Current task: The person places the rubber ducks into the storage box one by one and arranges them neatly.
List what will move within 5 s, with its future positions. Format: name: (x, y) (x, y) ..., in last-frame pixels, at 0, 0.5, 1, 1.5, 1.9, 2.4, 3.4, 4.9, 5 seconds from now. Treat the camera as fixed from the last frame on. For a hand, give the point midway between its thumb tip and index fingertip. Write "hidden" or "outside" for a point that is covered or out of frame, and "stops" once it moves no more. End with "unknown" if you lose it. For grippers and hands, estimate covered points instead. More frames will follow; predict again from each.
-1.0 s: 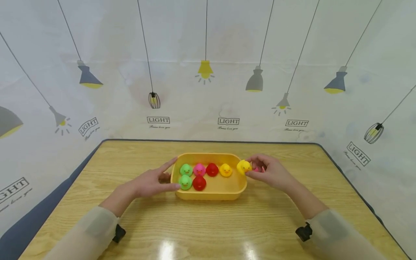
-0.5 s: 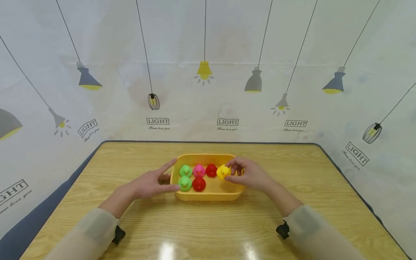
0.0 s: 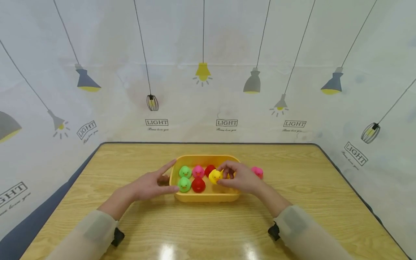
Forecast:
yellow rubber duck: (215, 176) (214, 181) (213, 186) stops
right hand: (218, 176) (216, 180) (217, 184) (215, 183) (215, 181) (215, 181) (247, 166) (256, 169) (256, 170)

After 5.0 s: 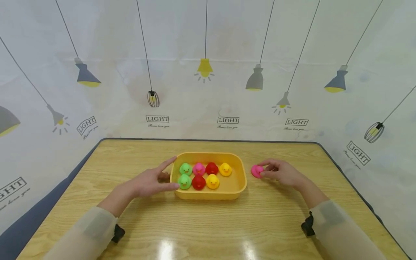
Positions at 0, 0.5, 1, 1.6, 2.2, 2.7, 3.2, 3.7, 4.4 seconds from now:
pink rubber duck: (257, 171) (258, 171) (259, 171) (247, 164) (231, 171) (229, 173) (229, 183) stops
right hand: (257, 168) (257, 169) (258, 168) (248, 163) (233, 169) (231, 172) (229, 179) stops

